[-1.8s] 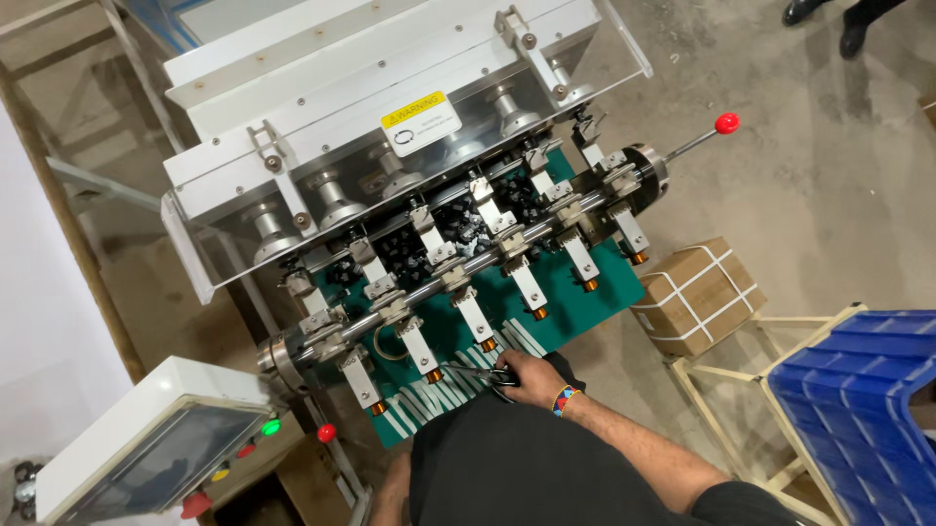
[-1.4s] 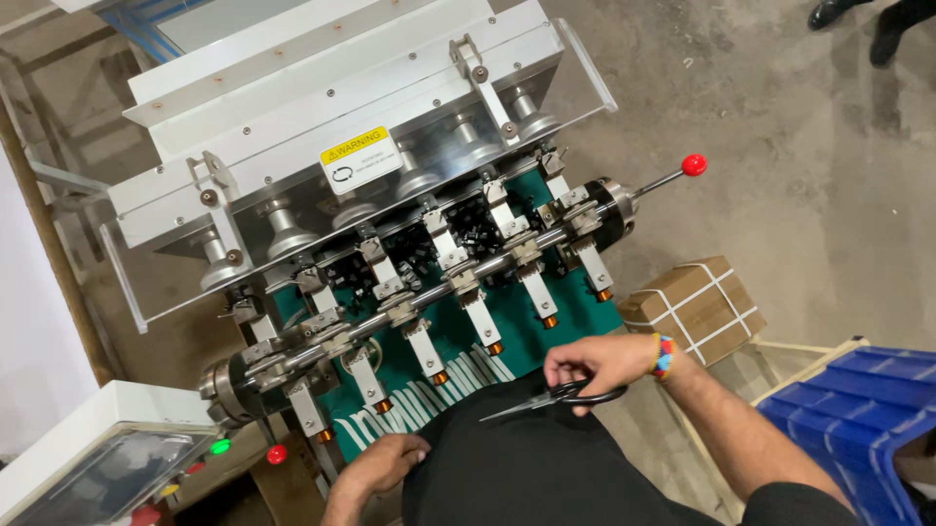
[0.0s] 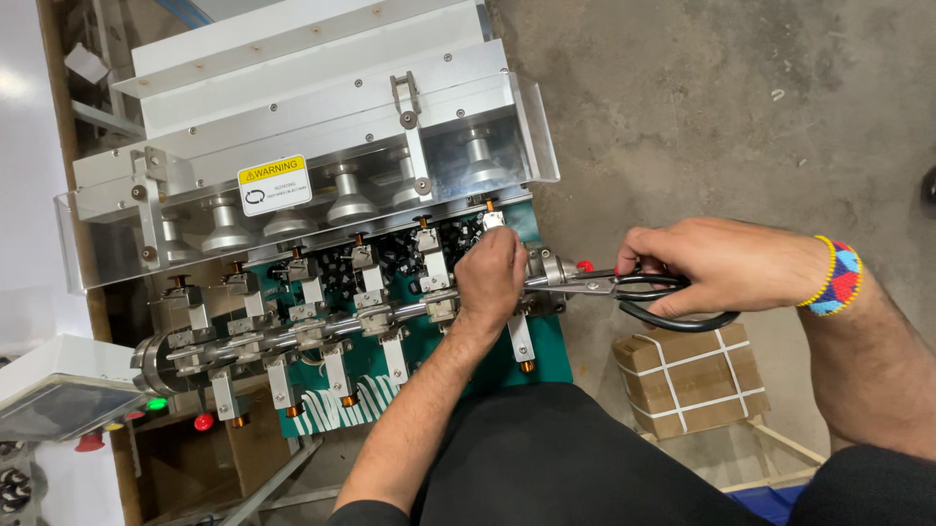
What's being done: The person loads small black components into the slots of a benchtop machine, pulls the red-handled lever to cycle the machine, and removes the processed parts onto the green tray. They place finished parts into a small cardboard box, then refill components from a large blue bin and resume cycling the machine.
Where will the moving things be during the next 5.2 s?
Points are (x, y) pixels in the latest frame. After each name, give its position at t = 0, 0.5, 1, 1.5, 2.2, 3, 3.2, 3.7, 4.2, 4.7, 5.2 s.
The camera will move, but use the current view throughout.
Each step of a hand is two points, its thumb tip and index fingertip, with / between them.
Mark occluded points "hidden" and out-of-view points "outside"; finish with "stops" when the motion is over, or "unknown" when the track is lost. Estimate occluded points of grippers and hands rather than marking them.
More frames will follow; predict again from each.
black-handled scissors: (622, 288) (538, 273) (473, 286) (493, 326) (380, 326) (325, 315) (301, 317) (347, 362) (241, 331) (239, 383) (178, 364)
left hand: (520, 243)/(513, 242) (412, 235)/(411, 236) (408, 234)/(403, 235) (452, 238)/(442, 240) (336, 268)/(332, 271) (286, 280)/(281, 286) (287, 285)/(280, 290) (317, 282)/(313, 280) (219, 299)/(216, 306) (228, 306)/(227, 304) (153, 313)/(161, 311)
right hand: (645, 317)/(620, 273) (558, 307)/(554, 247) (504, 304)/(489, 267) (525, 345)/(502, 304) (421, 342)/(409, 306) (364, 339)/(359, 285) (343, 334)/(338, 289) (390, 381)/(370, 340) (289, 357)/(289, 303) (286, 398)/(274, 360) (227, 388)/(235, 336)

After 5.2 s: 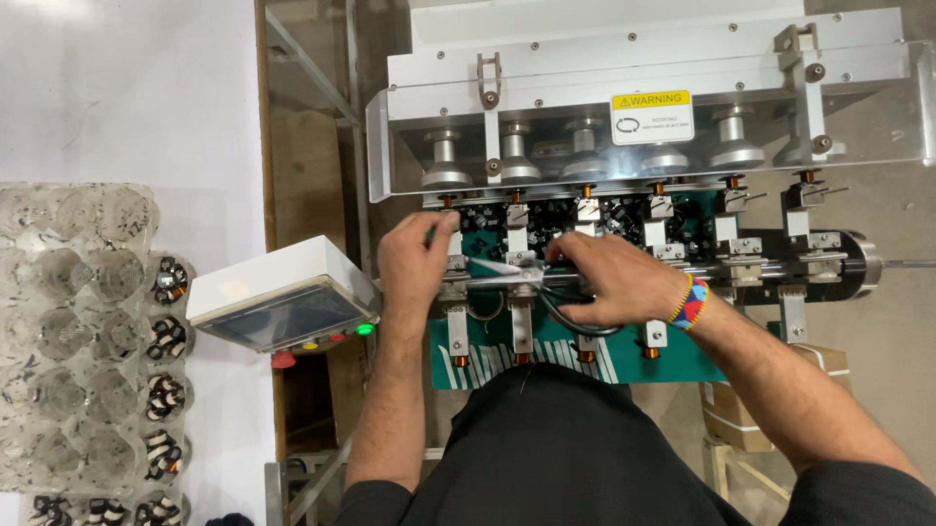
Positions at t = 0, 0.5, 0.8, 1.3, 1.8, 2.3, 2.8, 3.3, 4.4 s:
black-handled scissors: (535, 278) (488, 286) (575, 379) (677, 331) (680, 283) stops
black bobbin with copper coil: (779, 344) (779, 344) (779, 344) (779, 344) (779, 344) (779, 344) (779, 344) (779, 344) (626, 449)
left hand: (461, 222)/(455, 222) (431, 215)/(426, 218) (463, 232)/(462, 229) (517, 248)/(503, 250) (717, 233)/(706, 217) (695, 206)/(680, 212) (833, 337)/(841, 332) (749, 367)/(734, 377) (621, 476)/(640, 448)
right hand: (562, 313)/(555, 260) (504, 308)/(501, 270) (590, 393)/(579, 363) (668, 330)/(675, 315) (696, 323)/(697, 302) (769, 407)/(759, 393) (767, 405)/(762, 394) (809, 360)/(779, 348) (627, 423)/(629, 457)

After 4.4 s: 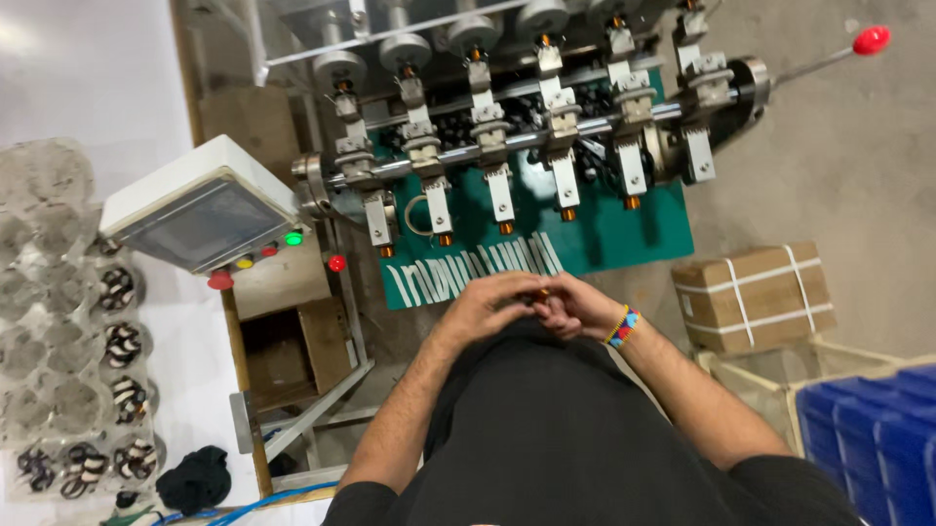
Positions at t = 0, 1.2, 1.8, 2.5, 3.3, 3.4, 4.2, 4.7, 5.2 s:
black bobbin with copper coil: (541, 297) (557, 258) (516, 286) (485, 282) (479, 279) (467, 280) (463, 305) (489, 300) (539, 284)
white tape strip: hidden hidden (557, 248) (536, 274) (493, 298) (486, 297) (465, 303) (484, 296) (544, 281)
left hand: (529, 312)/(541, 280) (558, 270)/(554, 244) (525, 294)/(511, 273) (492, 292)/(477, 264) (480, 292)/(478, 263) (468, 288)/(468, 260) (439, 304)/(461, 295) (473, 304)/(485, 288) (546, 298)/(550, 258)
right hand: (545, 278)/(550, 309) (565, 296)/(561, 303) (552, 231)/(553, 218) (536, 274)/(532, 272) (499, 304)/(503, 301) (492, 306)/(492, 312) (476, 299)/(477, 293) (493, 283)/(492, 261) (553, 282)/(549, 274)

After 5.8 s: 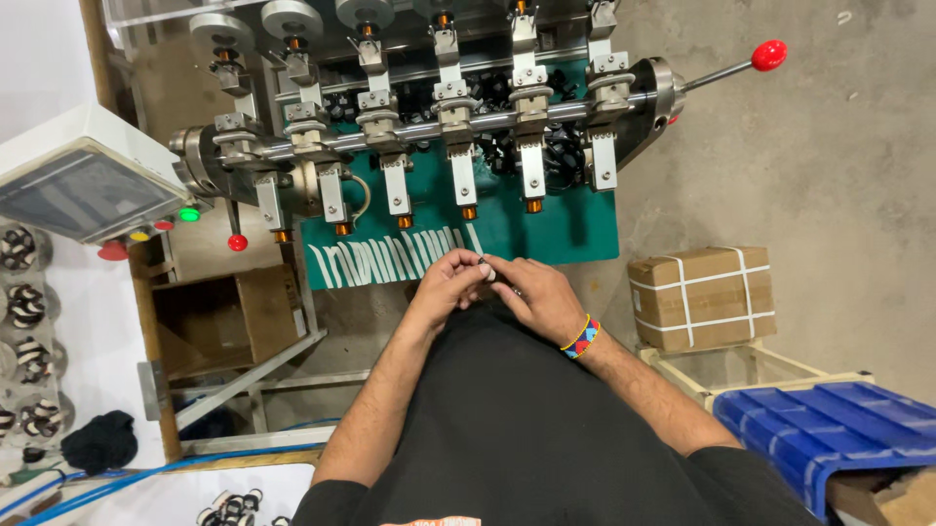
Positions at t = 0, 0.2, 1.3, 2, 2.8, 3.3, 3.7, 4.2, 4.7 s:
black bobbin with copper coil: (487, 272) (503, 276) (562, 220) stops
black bobbin with copper coil: (534, 205) (534, 205) (534, 205) (482, 268) (382, 243) (439, 256) (447, 248) (413, 261) (380, 261)
white tape strip: (487, 272) (506, 276) (564, 221) stops
white tape strip: (474, 238) (474, 238) (474, 238) (474, 238) (474, 238) (474, 238) (474, 238) (474, 238) (422, 297)
left hand: (484, 267)/(484, 266) (501, 263)/(500, 273) (485, 227)/(482, 228) (470, 285)/(474, 255) (402, 261)/(393, 230) (445, 271)/(448, 246) (451, 261)/(445, 238) (420, 277)/(408, 252) (400, 276)/(383, 242)
right hand: (498, 286)/(488, 259) (517, 292)/(510, 259) (573, 246)/(573, 228) (494, 255)/(497, 284) (421, 282)/(419, 291) (457, 269)/(461, 274) (460, 287)/(461, 293) (464, 224)/(460, 216) (431, 284)/(428, 272)

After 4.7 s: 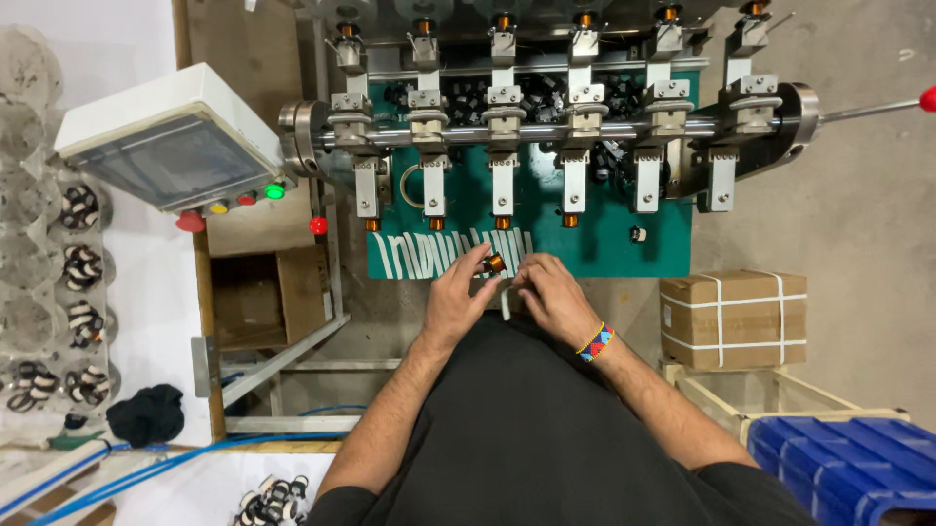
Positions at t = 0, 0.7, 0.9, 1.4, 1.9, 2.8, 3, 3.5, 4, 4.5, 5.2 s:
black bobbin with copper coil: (493, 264) (485, 265) (491, 261) (538, 273) (566, 287) (512, 297) (504, 304) (500, 294) (526, 278) (582, 268) (622, 273)
white tape strip: (506, 301) (504, 285) (509, 273) (529, 273) (549, 289) (513, 292) (506, 297) (508, 294) (530, 276) (582, 267) (622, 273)
left hand: (499, 280)/(488, 244) (494, 278)/(495, 252) (496, 274)/(496, 245) (517, 274)/(530, 260) (544, 283)/(564, 275) (510, 315)/(517, 254) (500, 319)/(511, 268) (504, 310)/(512, 280) (529, 290)/(531, 267) (577, 277)/(578, 256) (592, 270)/(586, 270)
right hand: (525, 291)/(524, 278) (509, 298)/(508, 308) (518, 295)/(517, 301) (557, 276)/(560, 271) (579, 278)/(583, 273) (525, 297)/(524, 286) (517, 297)/(519, 294) (516, 294)/(518, 286) (544, 305)/(539, 272) (597, 291)/(604, 274) (624, 288)/(627, 263)

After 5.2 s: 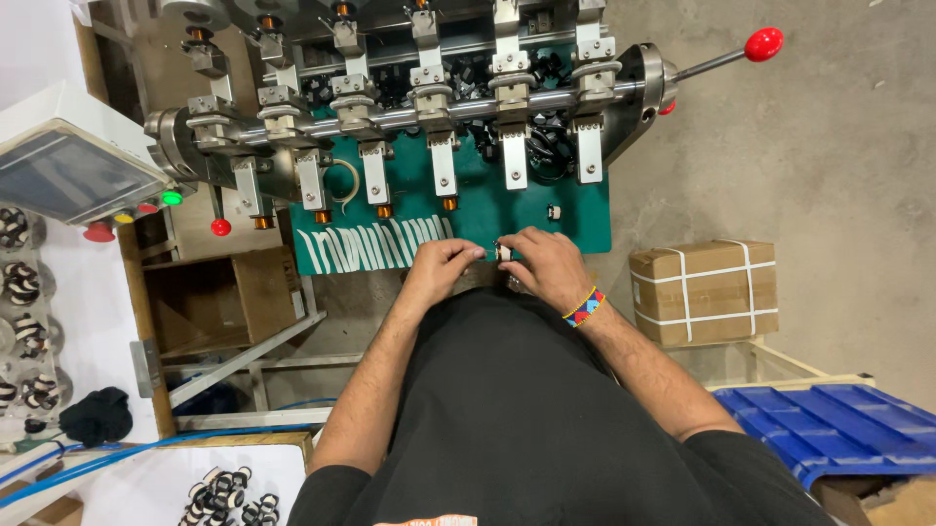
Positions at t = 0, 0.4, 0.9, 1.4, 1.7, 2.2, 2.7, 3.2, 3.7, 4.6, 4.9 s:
black bobbin with copper coil: (505, 253) (534, 224) stops
black bobbin with copper coil: (449, 203) (449, 203) (449, 203) (456, 201) (433, 222) (358, 240) (397, 241) (392, 240) (359, 264) (371, 260) (388, 281)
white tape strip: (505, 253) (532, 226) stops
white tape strip: hidden hidden (449, 237) (449, 237) (449, 237) (449, 237) (449, 237) (449, 237) (447, 240) (416, 266) (411, 277)
left hand: (479, 252)/(479, 252) (453, 184)/(441, 171) (428, 212)/(431, 217) (433, 254)/(436, 240) (379, 267)/(377, 239) (374, 255)/(372, 225) (404, 255)/(407, 229) (397, 255)/(393, 230) (371, 277)/(361, 252) (387, 269)/(390, 243) (390, 275)/(411, 266)
right hand: (505, 267)/(505, 242) (532, 233)/(531, 216) (510, 252)/(510, 238) (460, 198)/(452, 212) (451, 218)/(445, 239) (398, 263)/(392, 281) (414, 264)/(420, 270) (427, 271)/(431, 267) (433, 223)/(433, 221) (414, 290)/(416, 291) (411, 280)/(409, 274)

